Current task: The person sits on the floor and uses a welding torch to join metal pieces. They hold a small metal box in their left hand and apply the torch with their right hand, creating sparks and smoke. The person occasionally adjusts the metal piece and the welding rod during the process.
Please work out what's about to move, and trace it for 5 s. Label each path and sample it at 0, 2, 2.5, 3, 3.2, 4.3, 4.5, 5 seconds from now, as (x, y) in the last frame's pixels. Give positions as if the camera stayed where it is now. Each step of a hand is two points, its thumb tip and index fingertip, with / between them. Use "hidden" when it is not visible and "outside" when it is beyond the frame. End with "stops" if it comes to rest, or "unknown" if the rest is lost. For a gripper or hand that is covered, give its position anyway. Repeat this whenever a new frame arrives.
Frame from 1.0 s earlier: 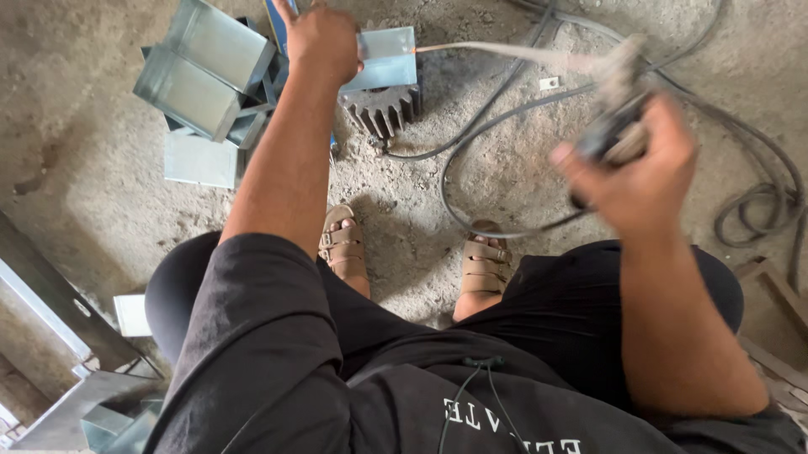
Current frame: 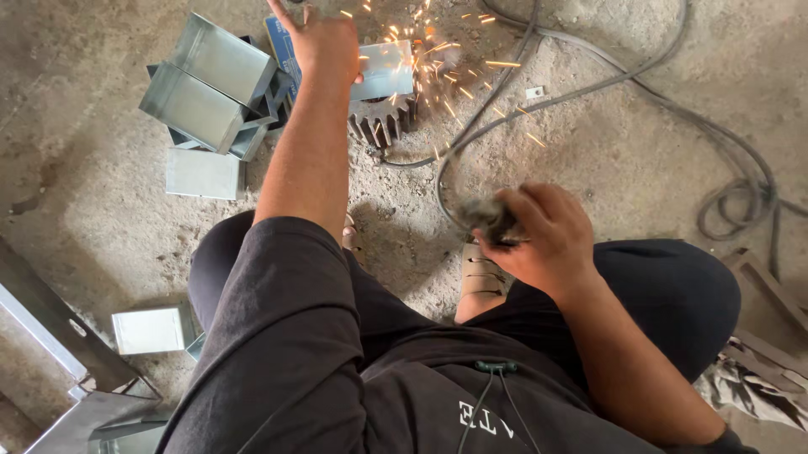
welding electrode holder with rod: (492, 219) (546, 171) (546, 168) (607, 152) (603, 149) (548, 157) stops
small galvanized metal box: (383, 69) (380, 70) (378, 64) (376, 59) (352, 48) (377, 78) stops
right hand: (483, 225)/(511, 194) (509, 194)/(547, 159) (508, 193)/(542, 156) (556, 165)/(602, 157) (554, 164)/(596, 148) (512, 179)/(547, 137) stops

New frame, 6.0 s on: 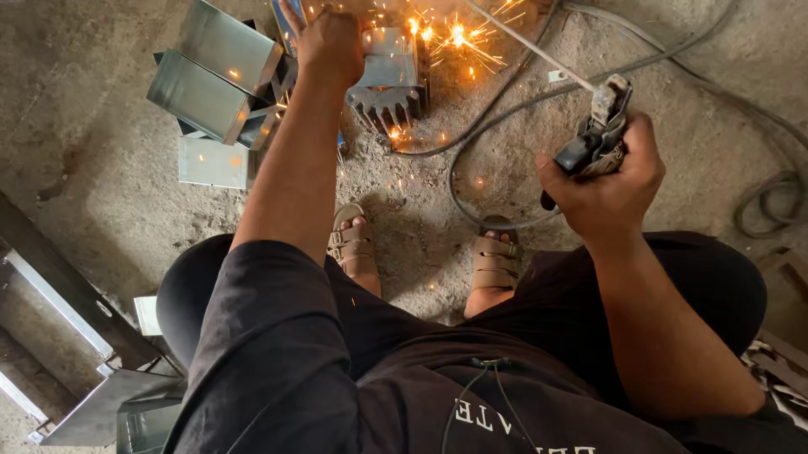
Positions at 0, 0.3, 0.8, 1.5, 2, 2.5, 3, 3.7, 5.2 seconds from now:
welding electrode holder with rod: (596, 132) (587, 138) (568, 148) (591, 140) (569, 144) (615, 135) (639, 114) (680, 122) (641, 99)
small galvanized metal box: (386, 58) (382, 62) (387, 61) (389, 56) (387, 56) (386, 56) (391, 54) outside outside
small galvanized metal box: (198, 97) (198, 97) (198, 97) (198, 97) (198, 97) (198, 97) (198, 97) (198, 97) (351, 58)
left hand: (343, 55)/(349, 41) (364, 65)/outside (364, 74)/outside (369, 62)/outside (364, 65)/outside (366, 68)/outside (356, 51)/(357, 47) outside (362, 67)/(352, 66)
right hand: (542, 154)/(594, 129) (539, 162)/(588, 138) (523, 173)/(567, 131) (539, 164)/(588, 141) (525, 171)/(571, 133) (557, 150)/(606, 124) (576, 134)/(627, 115) (624, 130)/(676, 103) (593, 115)/(637, 83)

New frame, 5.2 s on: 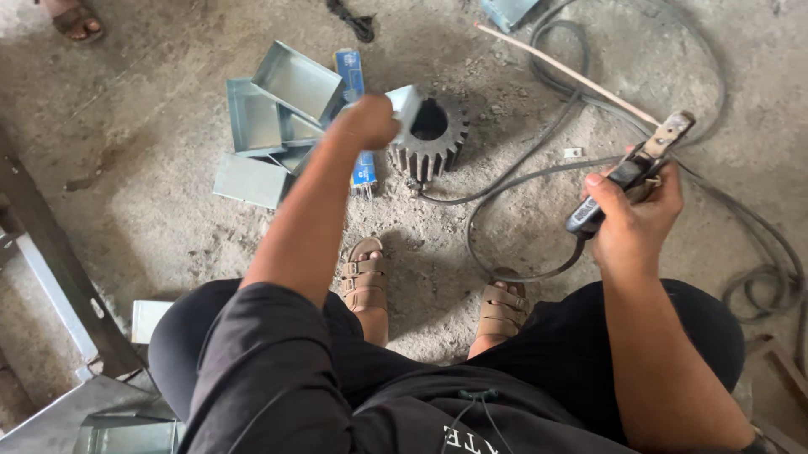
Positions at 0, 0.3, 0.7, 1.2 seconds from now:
welding electrode holder with rod: (631, 170) (623, 181) (606, 183) (599, 185)
small galvanized metal box: (399, 111) (373, 124) (405, 125) (399, 153)
left hand: (392, 126)/(383, 125) (441, 131)/(428, 114) (383, 98)/(383, 94) (381, 127)/(391, 117)
right hand: (592, 179)/(627, 158) (584, 185)/(626, 165) (568, 194)/(606, 172) (561, 196)/(601, 164)

